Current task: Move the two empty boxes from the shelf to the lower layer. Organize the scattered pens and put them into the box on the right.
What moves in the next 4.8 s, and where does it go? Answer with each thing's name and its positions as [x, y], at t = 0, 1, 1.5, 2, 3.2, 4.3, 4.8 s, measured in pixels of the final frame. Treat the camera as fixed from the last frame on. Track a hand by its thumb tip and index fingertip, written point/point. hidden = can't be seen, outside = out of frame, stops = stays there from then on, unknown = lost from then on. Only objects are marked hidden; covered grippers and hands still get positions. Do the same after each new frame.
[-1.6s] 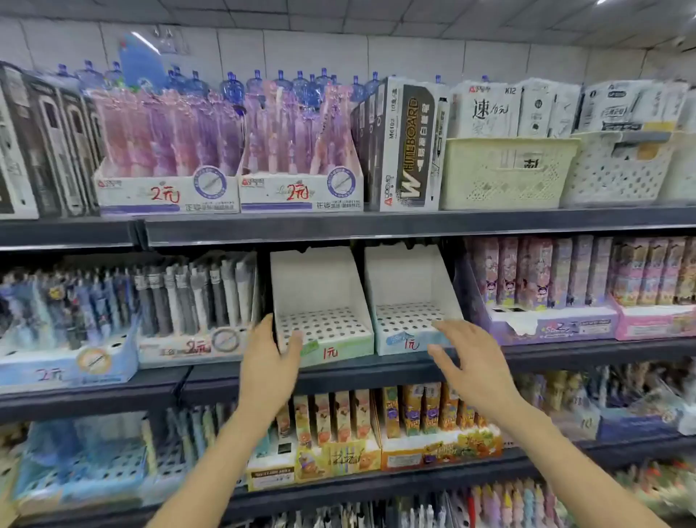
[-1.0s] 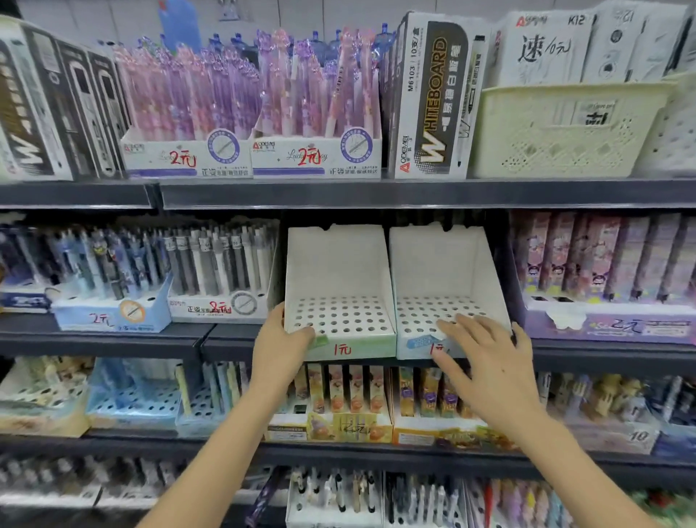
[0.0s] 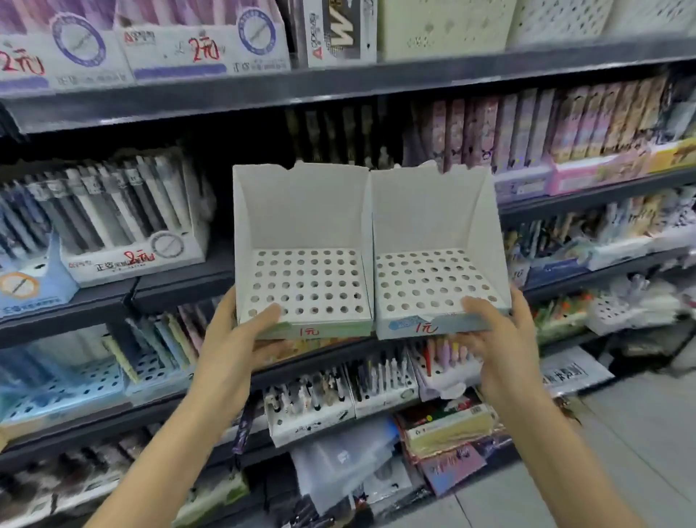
white pen display box with green front: [303, 253] outside outside outside outside [692, 105] [692, 105]
white pen display box with blue front: [437, 253] outside outside outside outside outside outside
left hand: [278, 305]/[261, 276] [666, 404]/[642, 377] outside outside outside [695, 119]/[662, 121] outside/[663, 139]
right hand: [465, 301]/[483, 274] outside outside outside outside outside outside

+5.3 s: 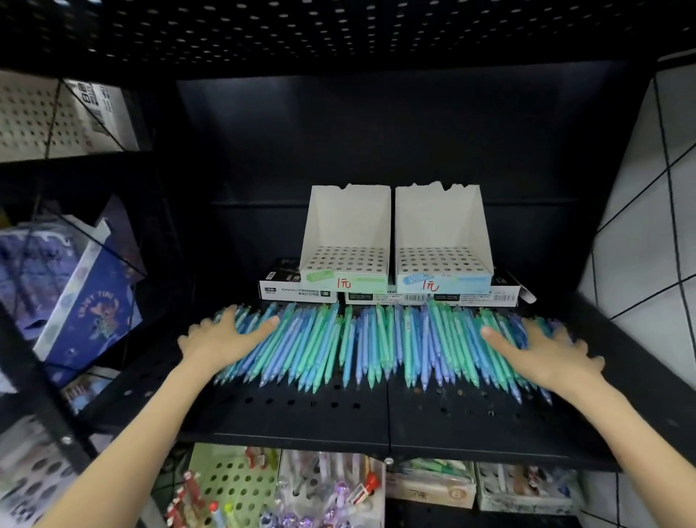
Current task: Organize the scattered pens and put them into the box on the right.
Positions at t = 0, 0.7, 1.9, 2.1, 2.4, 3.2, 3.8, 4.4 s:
white pen display box with blue front: [442, 240] [442, 240] [442, 240] [442, 240] [442, 240] [442, 241] [483, 247] [601, 316]
pile of blue, green and purple pens: [381, 346] [391, 339] [396, 338] stops
blue pen: hidden hidden hidden hidden [401, 324] [375, 270] [395, 254] [452, 262]
green pen: hidden hidden hidden hidden [381, 375] [362, 328] [378, 320] [432, 321]
left hand: [278, 318]/[233, 301] [369, 316]/[313, 293] [399, 321]/[384, 306] [421, 335]/[395, 303] [417, 333]/[397, 298] [378, 273]/[390, 276] [395, 263]/[409, 263] [454, 269]/[471, 273]
right hand: [482, 330]/[519, 314] [413, 327]/[467, 310] [451, 339]/[467, 315] [450, 338]/[467, 313] [453, 339]/[468, 313] [482, 254]/[493, 248] [545, 255]/[545, 230] [695, 318]/outside

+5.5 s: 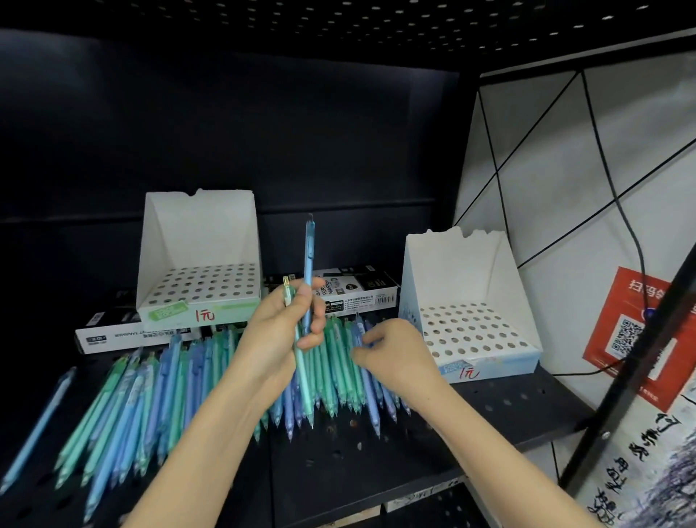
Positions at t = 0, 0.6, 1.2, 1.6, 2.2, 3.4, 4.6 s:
blue pen: [308, 277] [358, 257] [379, 257] [416, 246] [440, 267] [431, 273] [431, 273]
green pen: [299, 354] [347, 330] [364, 327] [381, 303] [368, 321] [454, 267] [443, 271]
purple pen: [370, 365] [460, 257] [413, 273] [416, 273] stops
left hand: [309, 285]/[328, 283] [357, 264]/[373, 265] [375, 264]/[389, 270] [406, 267]/[415, 275] [364, 263]/[377, 269] [434, 318]/[408, 263] [310, 350]/[265, 308]
right hand: [359, 350]/[369, 366] [469, 243]/[463, 242] [415, 272]/[417, 285] [405, 230]/[403, 242] [443, 246]/[440, 267] [473, 233]/[472, 237] [317, 341]/[353, 309]

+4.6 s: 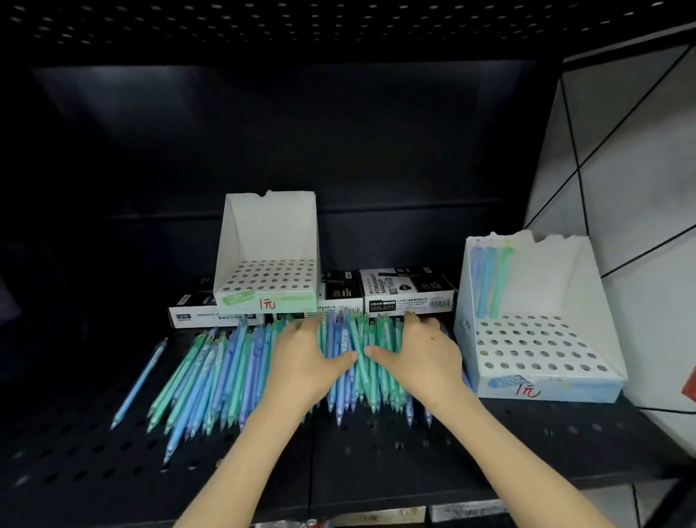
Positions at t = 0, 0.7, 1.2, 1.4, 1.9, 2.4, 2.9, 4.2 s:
green pen: hidden [402, 360] [410, 320] [428, 280] [512, 268] [549, 269] [521, 276] [515, 280]
green pen: hidden [391, 360] [403, 361] [400, 320] [462, 292] [452, 278] [453, 279] [552, 271]
purple pen: [329, 348] [341, 335] [334, 292] [370, 275] [452, 262] [437, 258] [439, 257] [450, 260]
green pen: [322, 354] [326, 349] [323, 321] [359, 310] [427, 297] [423, 298] [423, 298] [428, 295]
left hand: [357, 346]/[318, 303] [343, 335]/[337, 322] [336, 293]/[327, 290] [372, 282]/[386, 295] [448, 284]/[453, 295] [440, 277]/[450, 282] [440, 278]/[449, 282] [446, 283]/[454, 289]
right hand: [364, 339]/[404, 311] [373, 325]/[396, 334] [392, 298]/[384, 312] [416, 262]/[399, 274] [508, 247]/[484, 262] [536, 267]/[541, 266] [513, 281]/[517, 275] [562, 251]/[550, 260]

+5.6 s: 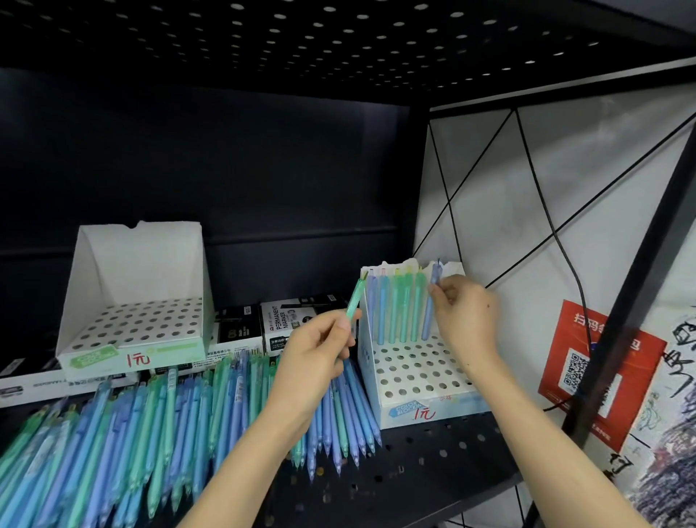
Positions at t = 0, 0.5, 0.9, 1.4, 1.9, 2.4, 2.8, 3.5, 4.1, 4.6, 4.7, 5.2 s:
green pen: [347, 318] [382, 315] [472, 285] [445, 303] [439, 304] stops
blue pen: hidden hidden hidden hidden hidden hidden hidden [85, 436] [74, 419] [64, 406] [55, 409] [198, 319]
green pen: hidden hidden hidden hidden hidden hidden hidden hidden outside outside outside [151, 420]
green pen: hidden hidden hidden hidden hidden hidden hidden [251, 423] [253, 421] [257, 423] [257, 420] [343, 349]
left hand: [347, 319]/[369, 318] [381, 332]/[390, 307] [390, 353]/[368, 294] [388, 366]/[366, 299] [298, 342]/[303, 320] [148, 418]/[116, 384] [149, 411]/[72, 375] [121, 409]/[82, 382] [90, 410]/[98, 383] [68, 401]/[96, 376] [59, 405]/[91, 377] [195, 338]/[214, 312]
right hand: [436, 282]/[434, 298] [382, 298]/[381, 304] [490, 256]/[489, 253] [452, 279]/[457, 274] [330, 341]/[334, 323] [200, 395]/[249, 353] [214, 383]/[243, 364] [213, 385]/[241, 377] [224, 395]/[253, 386] [227, 387]/[257, 383] [230, 383]/[254, 388] [344, 317]/[351, 295]

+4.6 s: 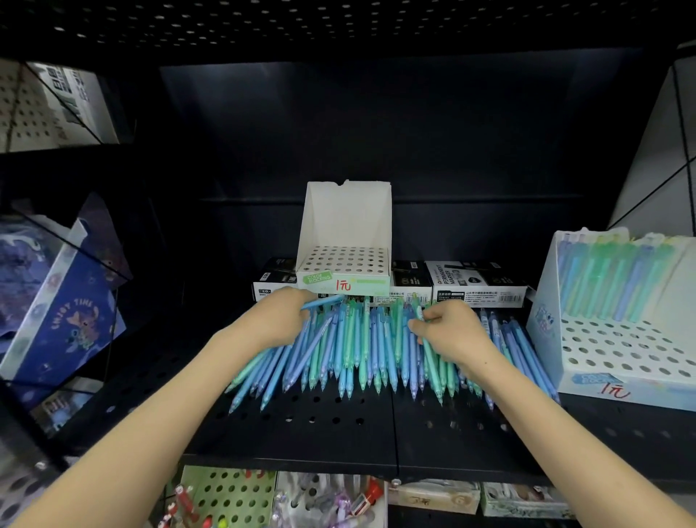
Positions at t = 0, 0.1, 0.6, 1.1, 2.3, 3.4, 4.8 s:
blue pen: [302, 306] [299, 307] [407, 257] [526, 248] [535, 256] [531, 255] [546, 262]
green pen: [259, 358] [260, 346] [371, 324] [507, 319] [506, 330] [507, 333] [582, 272]
green pen: [430, 355] [431, 352] [535, 303] outside [671, 281] [665, 284] hidden
left hand: [307, 303]/[318, 292] [303, 303]/[316, 291] [406, 270]/[416, 253] [531, 262]/[543, 247] [535, 272]/[555, 253] [534, 274]/[547, 255] [545, 274]/[562, 255]
right hand: [410, 320]/[429, 324] [413, 317]/[427, 327] [542, 273]/[552, 253] outside [695, 241]/[689, 232] outside/[682, 262] [622, 237]/[621, 237]

